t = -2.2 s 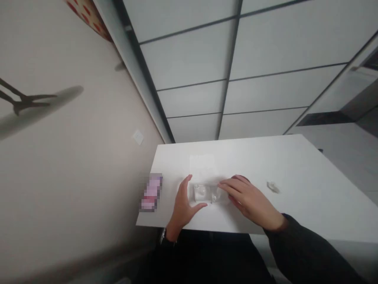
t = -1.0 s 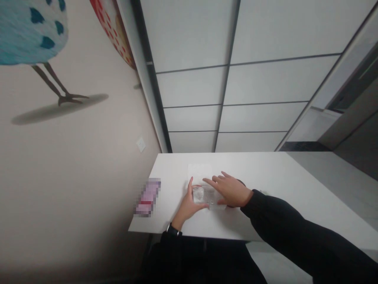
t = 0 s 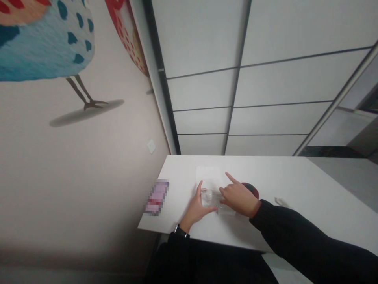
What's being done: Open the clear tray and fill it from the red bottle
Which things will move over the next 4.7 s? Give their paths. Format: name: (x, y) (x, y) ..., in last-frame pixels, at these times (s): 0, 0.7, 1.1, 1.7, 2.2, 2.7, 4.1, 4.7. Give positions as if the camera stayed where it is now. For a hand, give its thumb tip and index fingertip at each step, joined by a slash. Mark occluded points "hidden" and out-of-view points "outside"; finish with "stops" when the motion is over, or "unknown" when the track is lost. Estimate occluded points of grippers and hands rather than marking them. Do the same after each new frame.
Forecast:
left hand: (217, 210)/(201, 180) (216, 209)/(201, 181) (214, 207)/(200, 181) (214, 207)/(201, 181) (215, 209)/(203, 182) (213, 209)/(197, 180) (206, 195)/(190, 175) (247, 189)/(256, 189)
right hand: (222, 200)/(224, 195) (224, 201)/(224, 195) (229, 200)/(225, 196) (224, 193)/(225, 195) (223, 195)/(223, 195) (232, 194)/(227, 187) (243, 189)/(246, 182) (237, 190)/(251, 181)

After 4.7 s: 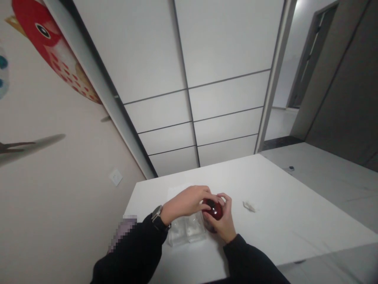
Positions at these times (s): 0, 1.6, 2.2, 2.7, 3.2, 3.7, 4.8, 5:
small black cap: (211, 204) (210, 191) (211, 196) stops
left hand: (210, 209)/(219, 205) (209, 197)/(214, 194) (201, 185)/(206, 178) (172, 246)/(166, 219) (182, 234)/(181, 222) (183, 236)/(176, 220) stops
right hand: (204, 211)/(216, 197) (206, 211)/(214, 198) (205, 215)/(215, 197) (188, 257)/(180, 244) (185, 252)/(180, 229) stops

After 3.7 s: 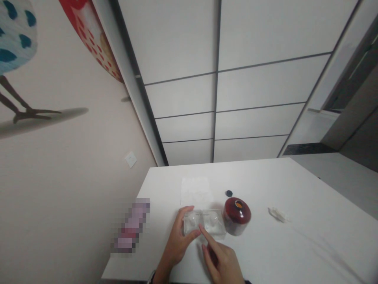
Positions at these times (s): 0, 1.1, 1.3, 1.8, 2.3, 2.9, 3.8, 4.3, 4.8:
clear stopper with thin stem: (193, 218) (193, 219) (193, 219) (191, 219) (186, 213) (187, 211) (190, 211) (181, 186) (185, 186)
left hand: (199, 230)/(192, 212) (198, 230)/(191, 212) (198, 230)/(190, 213) (195, 227)/(192, 207) (188, 218)/(183, 203) (190, 215)/(179, 195) (191, 215)/(186, 199) (184, 188)/(178, 178) (188, 182)/(187, 179)

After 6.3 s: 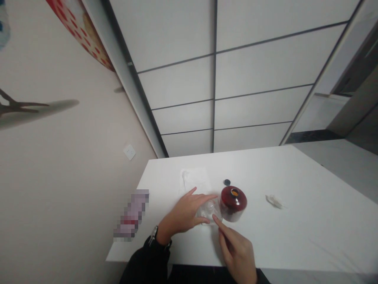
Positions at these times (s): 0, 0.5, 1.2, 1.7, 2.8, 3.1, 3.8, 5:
clear stopper with thin stem: (210, 207) (210, 208) (210, 207) (208, 206) (210, 206) (209, 206) (210, 204) (202, 185)
left hand: (214, 224)/(218, 198) (214, 225)/(220, 199) (211, 226)/(204, 214) (213, 225)/(208, 203) (212, 223)/(207, 204) (211, 222)/(208, 204) (215, 210)/(214, 186) (206, 190)/(205, 179)

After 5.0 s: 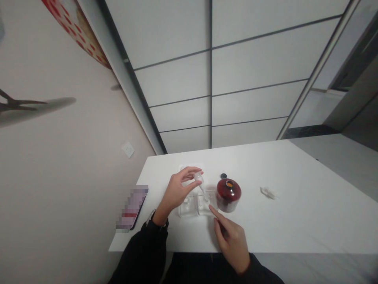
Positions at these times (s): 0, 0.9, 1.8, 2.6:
clear stopper with thin stem: (198, 178) (193, 170) stops
left hand: (203, 182)/(202, 172) (198, 168)/(197, 164) (192, 218)/(183, 190) (191, 214)/(184, 189)

